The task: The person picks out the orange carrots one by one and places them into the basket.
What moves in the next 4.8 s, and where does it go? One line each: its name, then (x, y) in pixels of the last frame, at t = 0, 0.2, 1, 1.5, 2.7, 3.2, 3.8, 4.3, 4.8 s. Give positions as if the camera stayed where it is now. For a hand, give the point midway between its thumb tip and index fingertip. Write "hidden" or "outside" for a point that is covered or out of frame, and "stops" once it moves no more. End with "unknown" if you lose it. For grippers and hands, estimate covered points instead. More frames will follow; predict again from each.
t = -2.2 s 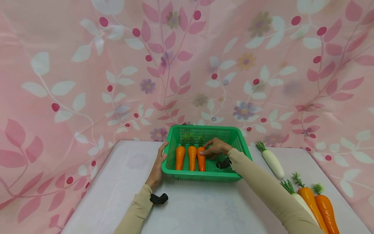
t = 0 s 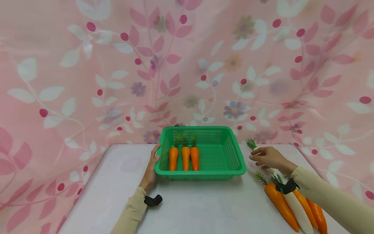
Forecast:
orange toy carrot: (280, 205) (280, 205) (280, 205) (280, 205) (278, 209) (278, 206) (273, 201) (268, 180) (260, 164)
right hand: (250, 156) (257, 164) (270, 187) (269, 193) (263, 194) (264, 191) (264, 184) (262, 164) (256, 148)

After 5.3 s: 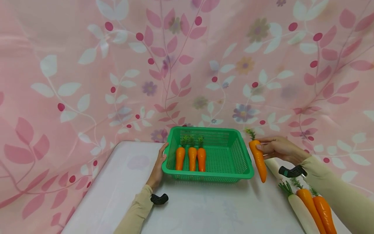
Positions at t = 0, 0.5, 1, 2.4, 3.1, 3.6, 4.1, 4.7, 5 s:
orange toy carrot: (258, 159) (243, 153) (228, 153) (212, 159) stops
right hand: (255, 144) (241, 138) (226, 140) (210, 150) stops

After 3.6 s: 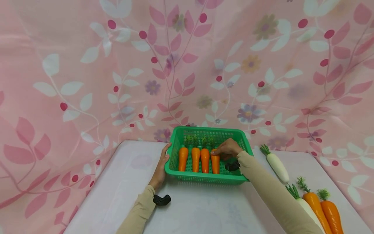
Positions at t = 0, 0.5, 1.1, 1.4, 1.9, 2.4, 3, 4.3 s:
right hand: (213, 154) (213, 153) (212, 152) (214, 150) (227, 142) (260, 143) (295, 167) (310, 197)

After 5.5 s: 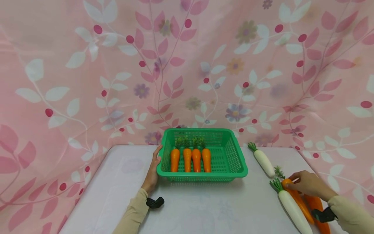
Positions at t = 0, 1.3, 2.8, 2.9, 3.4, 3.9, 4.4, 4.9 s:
orange toy carrot: (298, 200) (291, 185) (263, 159) (260, 157) (245, 152) (232, 150) (224, 153) (218, 156)
right hand: (287, 186) (284, 169) (261, 145) (258, 144) (244, 139) (231, 139) (222, 142) (216, 145)

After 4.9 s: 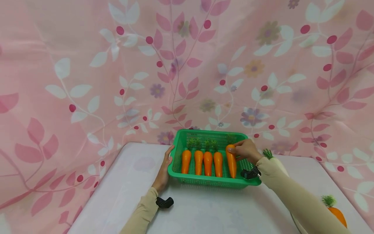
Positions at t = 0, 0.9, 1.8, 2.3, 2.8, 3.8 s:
right hand: (229, 149) (225, 153) (225, 157) (224, 158) (226, 159) (229, 157)

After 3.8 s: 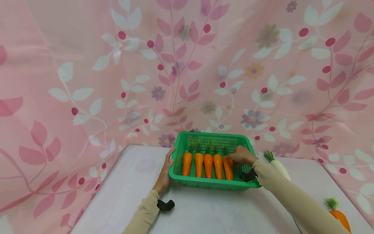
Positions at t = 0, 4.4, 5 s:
dark orange toy carrot: (342, 222) (342, 225) (335, 217)
right hand: (230, 159) (335, 213) (327, 201)

